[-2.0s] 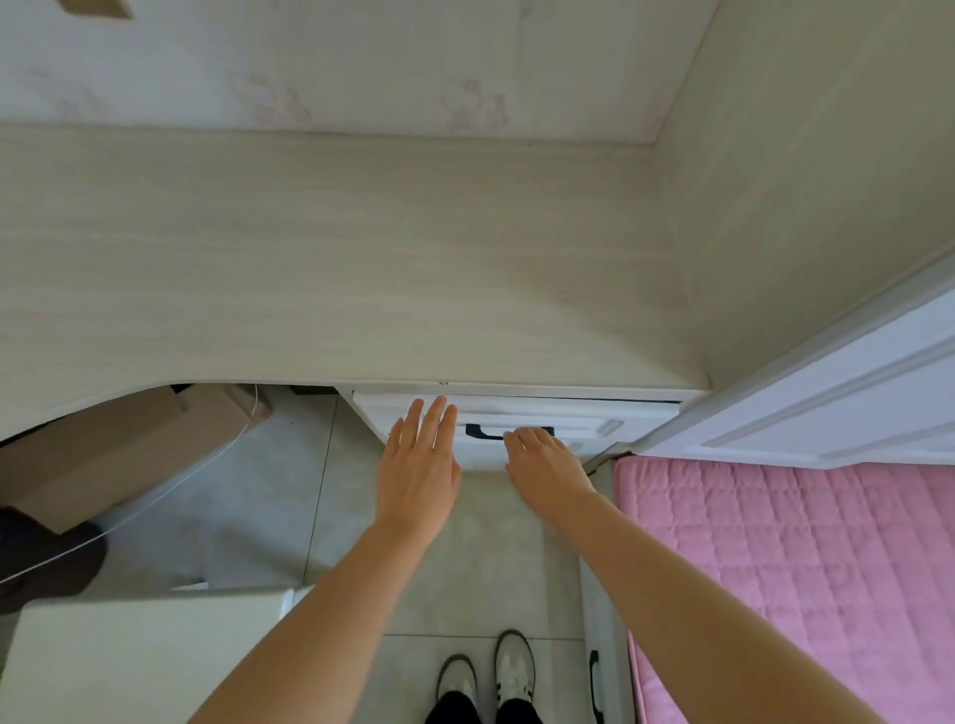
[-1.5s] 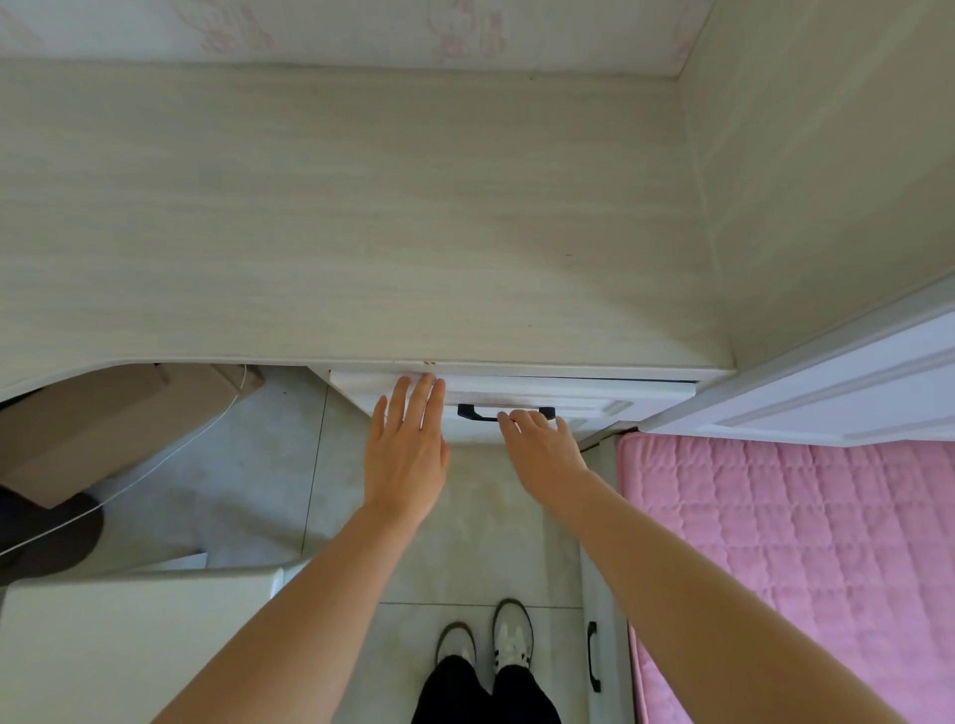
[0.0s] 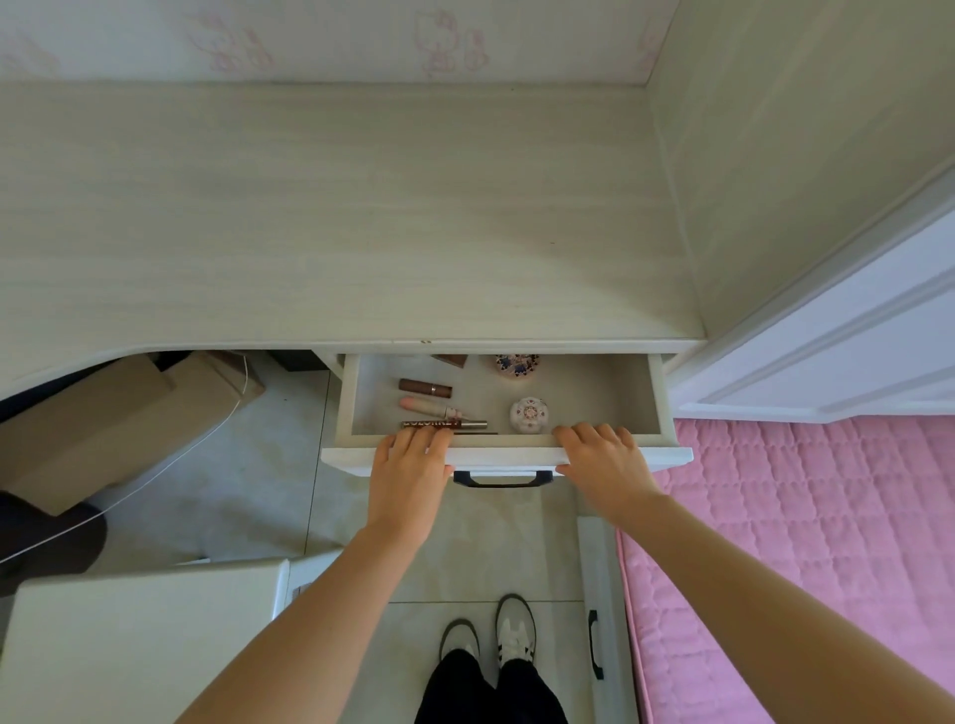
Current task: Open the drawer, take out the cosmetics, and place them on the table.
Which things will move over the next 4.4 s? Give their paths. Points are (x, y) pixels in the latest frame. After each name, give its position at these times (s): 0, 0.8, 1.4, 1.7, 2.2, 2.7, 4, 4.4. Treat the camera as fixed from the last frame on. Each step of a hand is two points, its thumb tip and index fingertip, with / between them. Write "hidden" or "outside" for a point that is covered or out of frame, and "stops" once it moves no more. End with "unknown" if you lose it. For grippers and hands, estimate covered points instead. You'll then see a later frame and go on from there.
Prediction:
white drawer with black handle: (504, 425) (508, 479) stops
round silver compact with ring: hidden (403, 411) (403, 411) (409, 397) (410, 404) (427, 420) (306, 255) (313, 214)
round pink and blue patterned compact: (516, 363) (516, 363) (516, 363) (515, 433) (517, 433) (516, 456) (393, 225) (381, 204)
left hand: (445, 482)/(442, 444) (441, 620)/(441, 576) (427, 456)/(424, 434) (412, 423)/(410, 373) (412, 427)/(407, 380) (446, 437)/(417, 407) (290, 207)/(296, 233) (307, 180)/(293, 196)
right hand: (562, 480)/(565, 442) (569, 590)/(569, 555) (544, 466)/(551, 452) (515, 434)/(541, 417) (505, 453)/(528, 421) (510, 461)/(528, 438) (401, 202)/(409, 196) (375, 194)/(381, 178)

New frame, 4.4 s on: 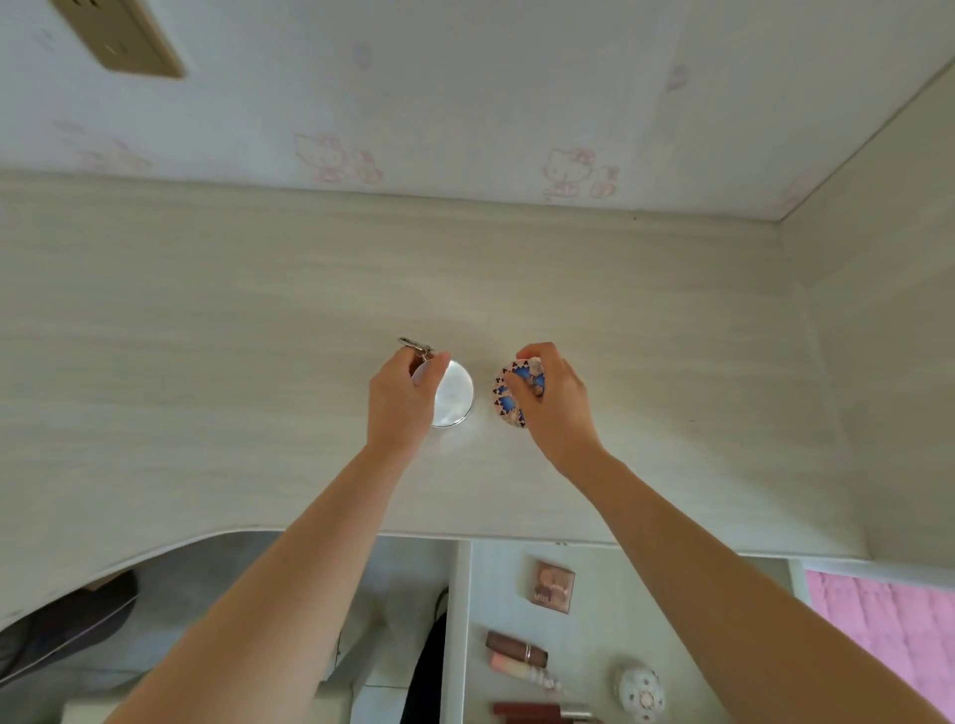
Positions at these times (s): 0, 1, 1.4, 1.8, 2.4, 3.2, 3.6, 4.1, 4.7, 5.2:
round silver compact with ring: (443, 393) (438, 386) (446, 357) (454, 310) stops
round pink and blue patterned compact: (524, 393) (517, 382) (513, 358) (514, 310) stops
square brown eyeshadow palette: (554, 587) (554, 587) (554, 587) (554, 587) (554, 587) (554, 587) (563, 592) (553, 587) (567, 613) (571, 665)
round white floral cosmetic jar: (642, 691) (642, 691) (642, 691) (642, 691) (642, 691) (642, 691) (635, 692) (628, 684) (633, 685) (683, 661)
left hand: (440, 354)/(428, 380) (438, 374)/(418, 338) (468, 378)/(457, 337) (469, 336)/(460, 294) (472, 358)/(469, 315) (609, 663)/(603, 631) (566, 611)/(564, 577) (558, 613)/(551, 571) (566, 628)/(568, 601) (590, 686)/(569, 642)
right hand: (513, 373)/(519, 355) (503, 379)/(520, 351) (504, 383)/(514, 341) (507, 336)/(513, 295) (536, 355)/(548, 311) (673, 679)/(662, 634) (644, 685)/(639, 650) (620, 702)/(637, 647) (630, 721)/(638, 664) (670, 692)/(683, 637)

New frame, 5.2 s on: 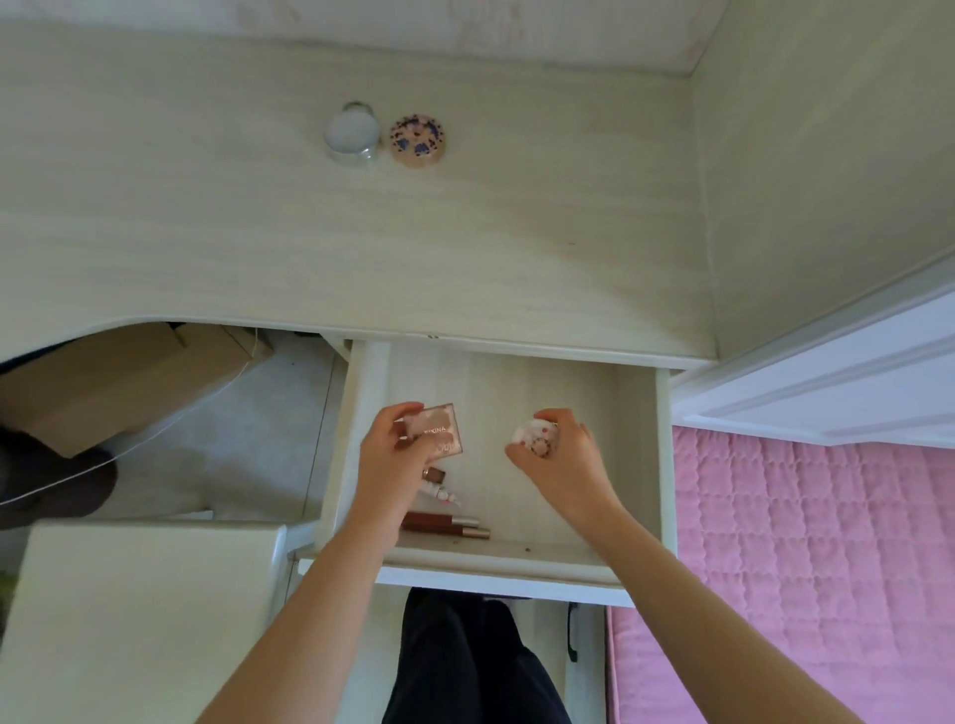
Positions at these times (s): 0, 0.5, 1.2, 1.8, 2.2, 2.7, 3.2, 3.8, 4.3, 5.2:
square brown eyeshadow palette: (431, 431) (352, 289) (352, 237) (355, 236) (357, 210) (357, 196) stops
round white floral cosmetic jar: (536, 439) (468, 284) (416, 230) (411, 232) (411, 210) (410, 189) stops
pink lip gloss with bunny cap: (434, 491) (434, 491) (434, 491) (434, 491) (434, 491) (434, 491) (434, 491) (434, 491) (434, 494) (487, 493)
left hand: (439, 438)/(426, 406) (359, 286)/(336, 260) (345, 225)/(336, 207) (363, 243)/(352, 212) (368, 222)/(360, 194) (370, 220)/(361, 181) (368, 289)/(377, 265) (418, 467)/(424, 459) (417, 467)/(423, 459) (423, 482)/(434, 476)
right hand: (509, 446)/(534, 413) (440, 279)/(467, 241) (394, 228)/(414, 190) (382, 239)/(415, 189) (392, 221)/(412, 173) (391, 204)/(418, 153) (438, 290)/(447, 247) (469, 484)/(468, 460) (433, 497)/(448, 469) (484, 499)/(492, 504)

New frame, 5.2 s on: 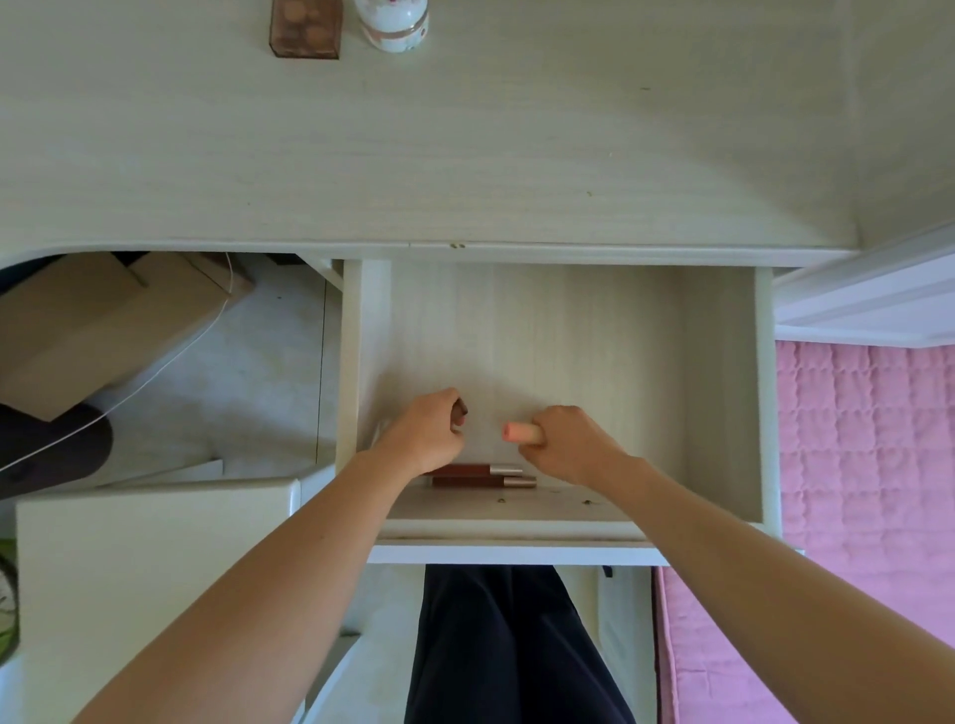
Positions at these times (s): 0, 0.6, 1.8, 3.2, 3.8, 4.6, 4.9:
brown lipstick with gold band: (457, 412) (466, 453) (447, 408) (497, 90) (506, 3) outside outside
pink lip gloss with bunny cap: (525, 433) (509, 467) (538, 455) (645, 75) (586, 5) outside outside
red lip tint with silver cap: (473, 469) (469, 470) (466, 406) (528, 65) (522, 12) (525, 21) (524, 20)
slim brown lip tint with bronze cap: (483, 482) (483, 482) (526, 462) (625, 105) (575, 37) (543, 23) (543, 23)
left hand: (451, 430)/(464, 422) (463, 456)/(460, 457) (458, 418)/(460, 417) (529, 54)/(523, 85) (537, 16)/(518, 13) outside outside
right hand: (527, 444)/(538, 449) (515, 469)/(517, 480) (552, 470)/(550, 476) (628, 90)/(621, 99) (568, 14)/(580, 34) outside outside

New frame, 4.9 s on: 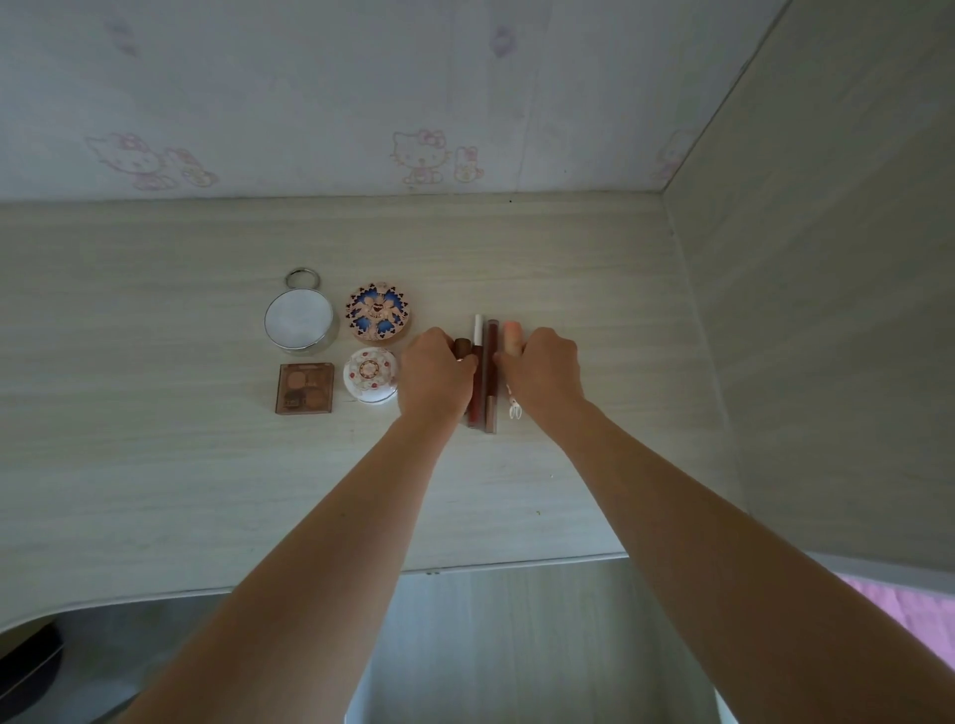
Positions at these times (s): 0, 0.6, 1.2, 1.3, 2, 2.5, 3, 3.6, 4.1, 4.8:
white drawer with black handle: (522, 654) (522, 654) (522, 654) (522, 654) (522, 654) (521, 653) (524, 639) (520, 605) (518, 591) (523, 613)
brown lipstick with gold band: (461, 352) (459, 365) (460, 375) stops
left hand: (467, 353)/(455, 350) (460, 375)/(454, 380) (481, 599)/(476, 555) (500, 670)/(488, 626) outside outside outside (469, 707)/(476, 662) (465, 646)/(475, 605) (444, 654)/(453, 658)
right hand: (505, 344)/(518, 363) (529, 360)/(537, 356) (588, 595)/(584, 551) (601, 662)/(596, 612) outside outside outside/(564, 718) (584, 673)/(554, 625) (568, 623)/(547, 580) (619, 656)/(608, 655)

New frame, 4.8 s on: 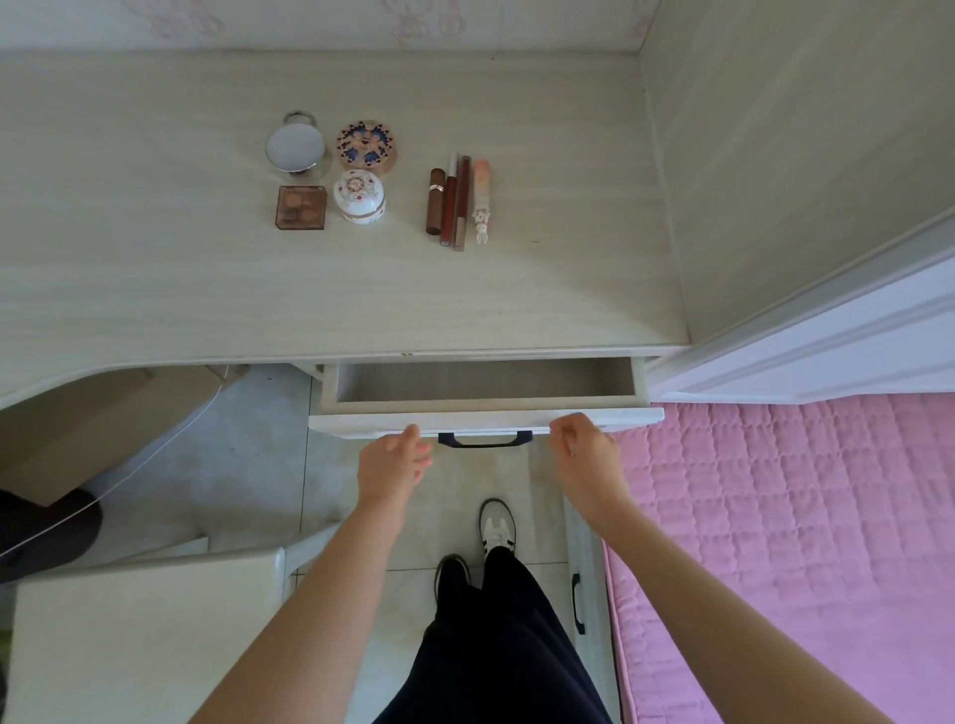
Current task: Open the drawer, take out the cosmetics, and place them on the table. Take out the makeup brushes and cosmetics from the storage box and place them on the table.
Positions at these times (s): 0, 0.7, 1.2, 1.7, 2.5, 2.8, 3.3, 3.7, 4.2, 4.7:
white drawer with black handle: (485, 406) (485, 395) (484, 373) (483, 374) (488, 378) (488, 378) (488, 378) (488, 378) hidden hidden
left hand: (416, 429)/(425, 439) (406, 396)/(406, 403) (403, 373)/(407, 374) (400, 371)/(402, 376) (438, 377)/(435, 367) (475, 410)/(479, 398) (563, 681)/(592, 631) outside outside outside
right hand: (561, 429)/(554, 435) (586, 405)/(581, 400) (574, 375)/(572, 366) (580, 375)/(573, 362) (590, 391)/(590, 371) (605, 467)/(606, 441) outside outside outside outside

